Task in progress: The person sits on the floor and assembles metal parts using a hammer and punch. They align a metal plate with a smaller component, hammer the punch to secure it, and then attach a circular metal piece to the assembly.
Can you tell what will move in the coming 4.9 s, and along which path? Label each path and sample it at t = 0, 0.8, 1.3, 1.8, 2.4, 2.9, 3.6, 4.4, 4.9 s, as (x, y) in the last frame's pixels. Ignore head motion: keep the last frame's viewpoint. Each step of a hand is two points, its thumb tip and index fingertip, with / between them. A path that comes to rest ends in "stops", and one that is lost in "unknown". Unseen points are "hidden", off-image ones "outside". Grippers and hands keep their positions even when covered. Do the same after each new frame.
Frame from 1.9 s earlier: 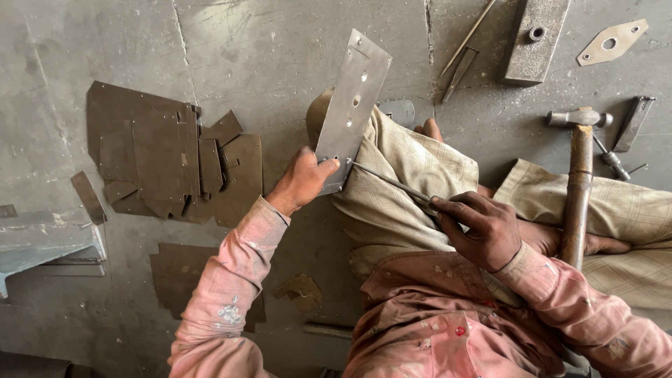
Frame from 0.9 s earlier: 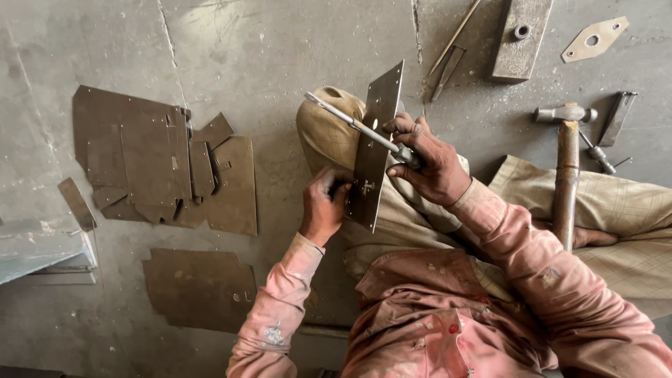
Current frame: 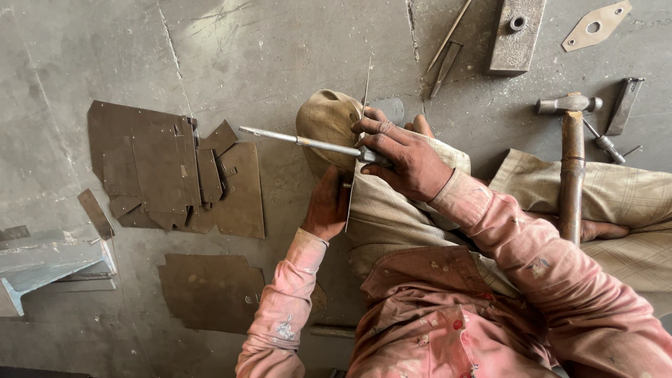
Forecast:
rectangular metal plate with holes: (359, 145) (358, 145) (356, 146) (342, 135) (354, 130) (343, 128) (345, 128) (343, 130) (349, 129)
long screwdriver: (315, 144) (318, 149) (316, 148) (299, 154) (420, 194) (411, 193) (410, 187) (410, 184) (409, 190)
left hand: (345, 181)/(347, 177) (343, 169)/(341, 157) (348, 172)/(343, 160) (319, 171)/(325, 169) (328, 177)/(326, 173) (330, 176)/(321, 179) (330, 176)/(318, 180) (328, 176)/(323, 178) (336, 176)/(320, 183)
right hand: (364, 177)/(364, 145) (365, 179)/(363, 147) (364, 179)/(362, 147) (360, 184)/(346, 147) (462, 219)/(454, 200) (443, 247)/(433, 207) (462, 211)/(430, 198) (464, 208)/(434, 195) (458, 220)/(433, 200)

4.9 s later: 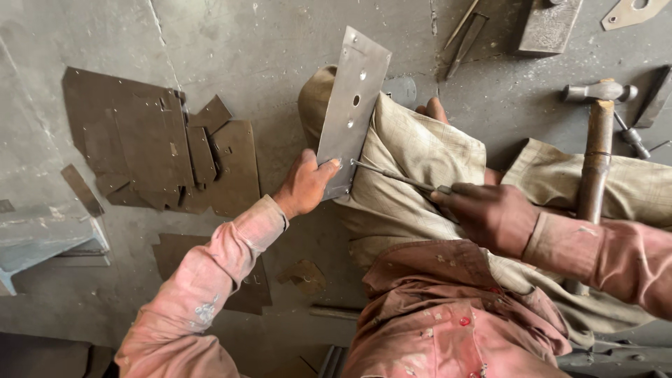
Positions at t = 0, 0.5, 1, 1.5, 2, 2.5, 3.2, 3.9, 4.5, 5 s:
rectangular metal plate with holes: (353, 112) (351, 113) (359, 114) (347, 126) (532, 129) outside outside stops
long screwdriver: (412, 182) (413, 189) (420, 184) (501, 184) (595, 132) outside outside stops
left hand: (336, 162)/(320, 168) (334, 162)/(321, 168) (341, 165)/(325, 174) (330, 170)/(325, 168) (497, 175)/(506, 167) (634, 61)/(634, 22) (566, 53)/(563, 31) (519, 54)/(511, 44) (445, 25)/(439, 16) (435, 104)/(442, 66)
right hand: (461, 216)/(437, 194) (452, 220)/(435, 202) (471, 213)/(442, 191) (504, 194)/(497, 171) outside (663, 138)/(660, 124) outside outside outside outside

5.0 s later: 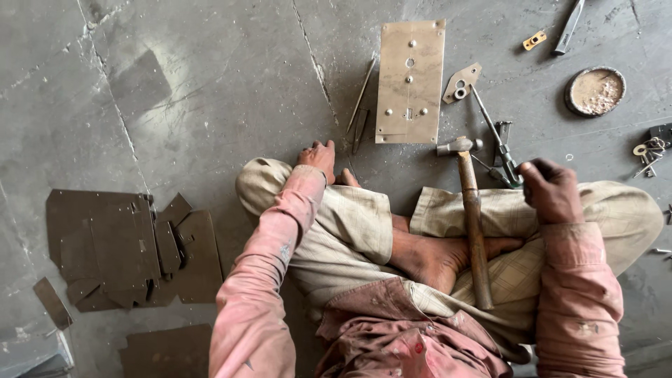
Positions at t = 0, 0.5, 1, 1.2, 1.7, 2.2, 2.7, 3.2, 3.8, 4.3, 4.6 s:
left hand: (326, 173)/(324, 147) (388, 133)/(382, 105) (388, 130)/(375, 95) (389, 130)/(374, 92) (389, 130)/(375, 91) (387, 128)/(376, 91) (393, 137)/(397, 102) (393, 130)/(398, 104) stops
right hand: (527, 167)/(520, 174) (450, 148)/(450, 135) (409, 132)/(413, 104) (408, 131)/(412, 105) (406, 132)/(413, 106) (405, 135)/(417, 98) (441, 120)/(433, 110) (417, 116)/(417, 106) (414, 118)/(419, 109) stops

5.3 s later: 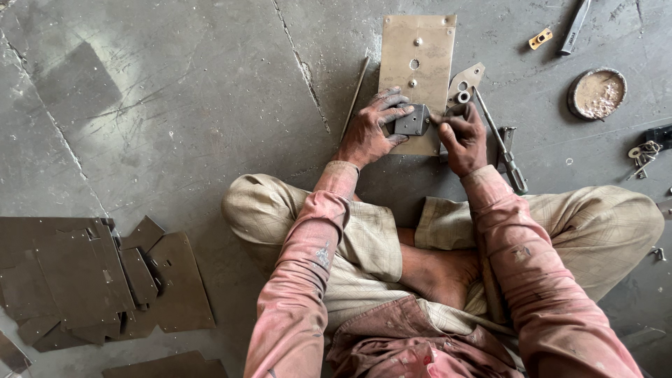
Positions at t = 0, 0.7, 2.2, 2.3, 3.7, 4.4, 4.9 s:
rectangular metal plate with holes: (415, 84) (420, 85) (431, 84) (432, 92) (421, 101) stops
small grey metal lock case: (410, 120) (411, 119) (401, 131) (404, 136) stops
left hand: (406, 142)/(413, 109) (413, 143)/(400, 86) (408, 142)/(393, 122) stops
right hand: (441, 124)/(444, 128) (430, 127)/(441, 123) (464, 164)/(463, 154) (442, 162)/(444, 151) (417, 125)/(427, 117) (411, 132)/(418, 126) (408, 134)/(415, 128)

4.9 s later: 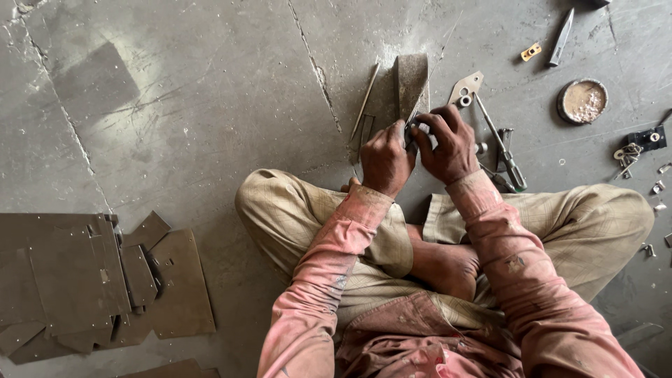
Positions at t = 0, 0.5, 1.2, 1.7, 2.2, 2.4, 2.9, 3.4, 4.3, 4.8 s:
rectangular metal plate with holes: (421, 94) (421, 97) (421, 96) (422, 92) (421, 86) (418, 85) (412, 83) (424, 90) (415, 87) (423, 95)
ball-peen hammer with wooden handle: (480, 155) (480, 155) (480, 155) (480, 155) (480, 155) (480, 155) (480, 155) (480, 155) (480, 155) (517, 238)
small grey metal lock case: (413, 129) (413, 131) (411, 132) (412, 128) (410, 128) (409, 128) (409, 129) (424, 122) (427, 117) (467, 123)
left hand: (407, 136)/(402, 120) (408, 137)/(402, 119) (407, 135)/(401, 119) (405, 136)/(401, 118) (403, 133)/(400, 118) (403, 133)/(401, 119) (402, 132)/(398, 117) (393, 125)/(384, 117) (389, 126)/(388, 127) (349, 165)/(339, 145)
right hand: (413, 127)/(420, 121) (411, 128)/(418, 123) (411, 124)/(417, 122) (412, 125)/(416, 120) (412, 122)/(416, 119) (413, 121)/(416, 119) (416, 117)/(416, 112) (438, 122)/(438, 111) (430, 130)/(434, 121) (474, 184)/(493, 171)

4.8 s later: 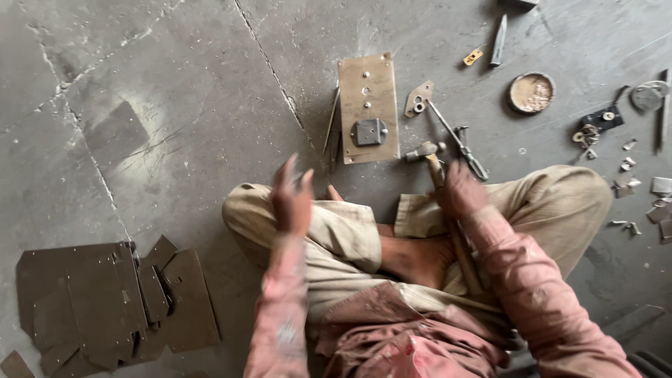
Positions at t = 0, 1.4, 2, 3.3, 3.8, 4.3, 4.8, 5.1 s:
rectangular metal plate with holes: (369, 108) (369, 108) (356, 104) (353, 146) stops
ball-peen hammer with wooden handle: (452, 215) (438, 181) (439, 193) stops
small grey metal lock case: (369, 132) (369, 132) (332, 92) hidden hidden hidden hidden hidden
rounded metal plate with tab and centre hole: hidden hidden (213, 306) (349, 139) stops
left hand: (308, 172)/(296, 157) (345, 199)/(325, 178) (243, 248)/(232, 243) (338, 143)/(325, 132) (340, 143)/(326, 130) (339, 143)/(325, 132) stops
right hand: (432, 177)/(448, 163) (408, 141)/(410, 120) (363, 146)/(351, 124) (367, 147)/(374, 128) stops

